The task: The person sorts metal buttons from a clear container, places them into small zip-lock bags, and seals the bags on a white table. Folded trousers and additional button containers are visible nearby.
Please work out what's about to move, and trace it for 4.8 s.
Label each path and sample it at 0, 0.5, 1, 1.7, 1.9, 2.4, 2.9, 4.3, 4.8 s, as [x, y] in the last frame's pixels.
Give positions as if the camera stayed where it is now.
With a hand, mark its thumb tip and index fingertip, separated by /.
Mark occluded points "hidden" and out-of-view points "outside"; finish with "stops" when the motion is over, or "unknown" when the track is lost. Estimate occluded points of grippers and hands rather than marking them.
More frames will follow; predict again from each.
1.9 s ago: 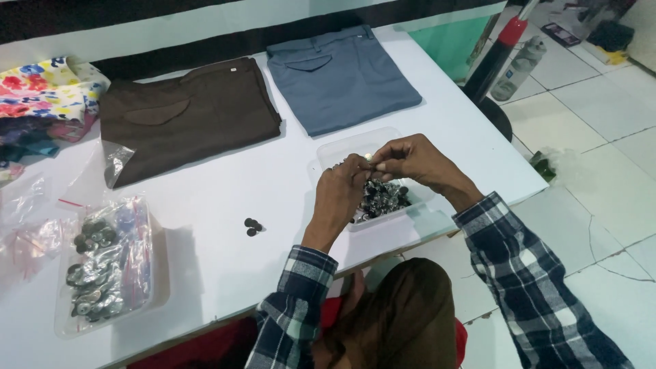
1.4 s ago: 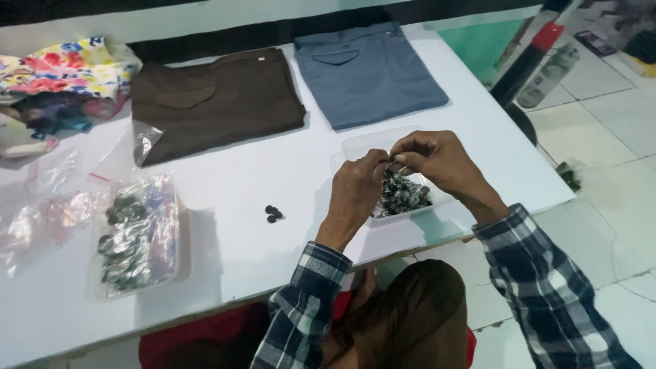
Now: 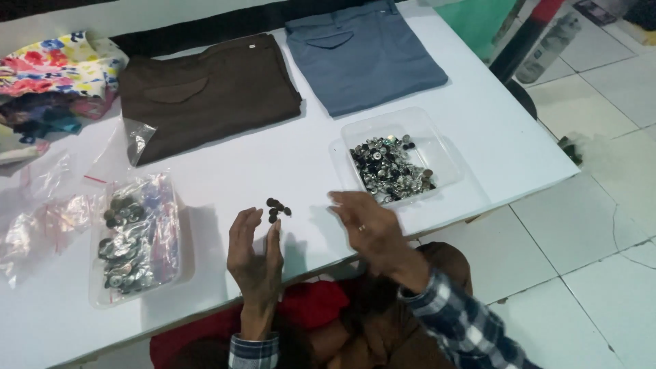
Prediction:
left hand: [274, 224]/[261, 214] [383, 191]/[392, 192] [378, 198]/[398, 202] [384, 188]/[391, 188] [385, 181]/[394, 181] [385, 176]/[398, 170] [394, 172]/[399, 159] [390, 169]/[394, 157] [399, 160]/[407, 151]
right hand: [335, 215]/[332, 197] [424, 187]/[410, 191] [425, 170]/[407, 168] [425, 159]/[417, 160] [417, 157]/[408, 157] [418, 166]/[412, 162] [420, 160]/[413, 156] [411, 164]/[405, 160] [413, 158]/[407, 153]

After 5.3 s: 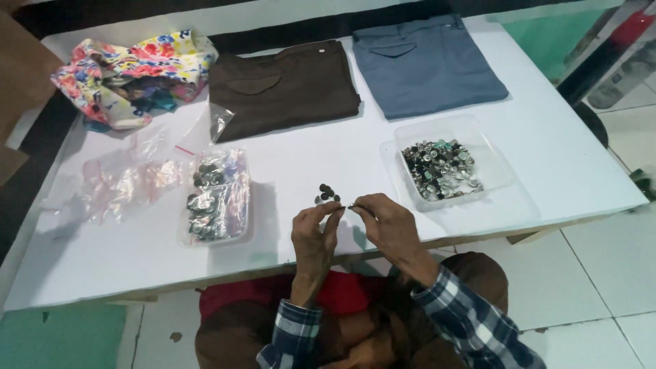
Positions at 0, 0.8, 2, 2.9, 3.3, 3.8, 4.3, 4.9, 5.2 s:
dark metal button: [341, 207] [318, 206] hidden hidden hidden hidden hidden hidden hidden
dark metal button: [352, 207] [329, 206] hidden hidden hidden hidden hidden hidden hidden
left hand: [341, 212]/[341, 206] [319, 211]/[316, 206] [321, 209]/[313, 198] [325, 208]/[312, 192] [320, 208]/[317, 185] [320, 208]/[314, 189] [323, 209]/[314, 190] [405, 192]/[408, 184] [428, 168]/[435, 170]
right hand: [356, 208]/[355, 203] [331, 210]/[341, 196] [336, 205]/[337, 193] [334, 206]/[336, 191] [335, 205]/[333, 188] [334, 206]/[335, 189] [336, 204]/[337, 189] [451, 155]/[448, 150] [453, 155]/[446, 149]

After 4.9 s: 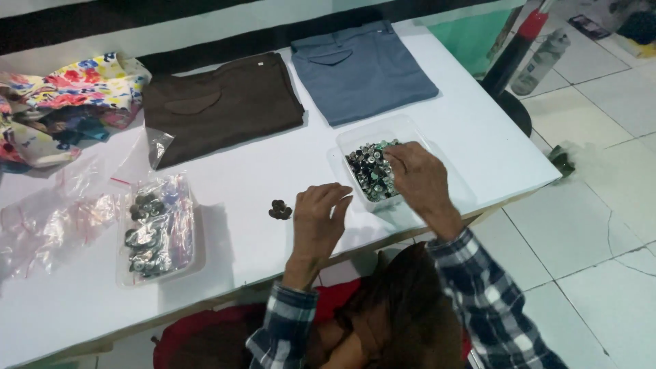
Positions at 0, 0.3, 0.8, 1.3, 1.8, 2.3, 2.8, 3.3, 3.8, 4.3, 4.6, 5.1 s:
dark metal button: hidden hidden hidden hidden hidden [391, 151] [379, 160] [267, 236] [266, 222] hidden hidden hidden
dark metal button: hidden hidden hidden hidden hidden [402, 151] [386, 160] [291, 229] [290, 217] [288, 219] hidden hidden
left hand: [350, 198]/[351, 190] [373, 171]/[380, 172] [373, 165]/[380, 165] [372, 165]/[375, 162] [371, 163]/[374, 168] [385, 155]/[391, 153] [378, 164]/[379, 158] [264, 238]/[264, 235] [263, 224]/[262, 217] [271, 225]/[268, 211] stops
right hand: [388, 157]/[385, 153] [395, 155]/[388, 150] [404, 153]/[398, 149] [408, 161]/[396, 158] [408, 170]/[406, 171] [406, 156]/[398, 150] [389, 165]/[383, 156] [296, 230]/[293, 222] [296, 217]/[292, 212] [291, 225]/[289, 210] [289, 221]/[290, 208] [290, 225]/[286, 199]

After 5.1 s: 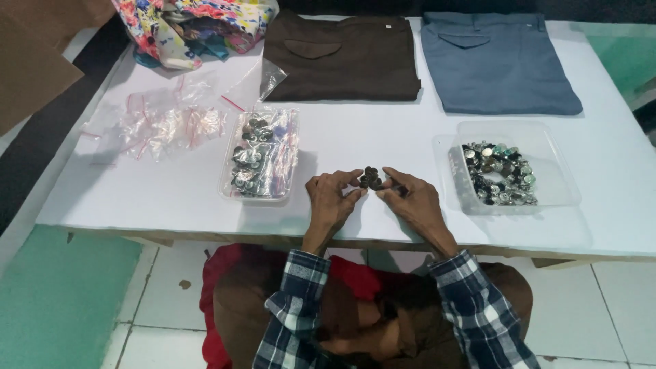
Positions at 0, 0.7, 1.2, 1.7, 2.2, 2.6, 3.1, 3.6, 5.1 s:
small clear zip-lock bag: [105, 152] [105, 152] [105, 152] [105, 152] [105, 152] [105, 152] [105, 152] [163, 174] [219, 280]
left hand: [364, 190]/[361, 179] [364, 188]/[363, 171] [359, 189]/[358, 171] [361, 188]/[363, 171] [361, 188]/[361, 171] [359, 190]/[351, 164] [277, 261]/[273, 254] [151, 173]/[148, 163] [184, 264]/[172, 290]
right hand: [381, 194]/[384, 168] [377, 190]/[379, 166] [383, 193]/[383, 172] [381, 192]/[380, 172] [377, 187]/[380, 169] [375, 189]/[388, 160] [317, 266]/[316, 259] [170, 183]/[153, 154] [221, 280]/[220, 277]

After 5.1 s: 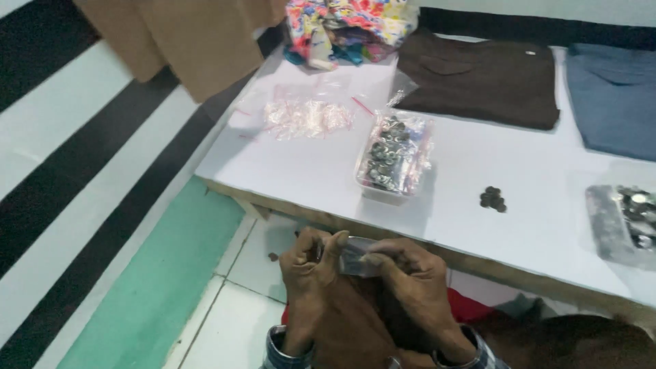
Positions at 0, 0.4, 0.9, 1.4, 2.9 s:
small clear zip-lock bag: [357, 256] [503, 257] [570, 258] [553, 257] [540, 243]
left hand: [344, 233]/[329, 253] [508, 247]/[500, 244] [611, 288]/[597, 269] [562, 266]/[571, 260] [544, 255]/[551, 243]
right hand: [372, 256]/[369, 253] [523, 269]/[512, 267] [587, 287]/[594, 281] [572, 272]/[556, 263] [565, 270]/[553, 239]

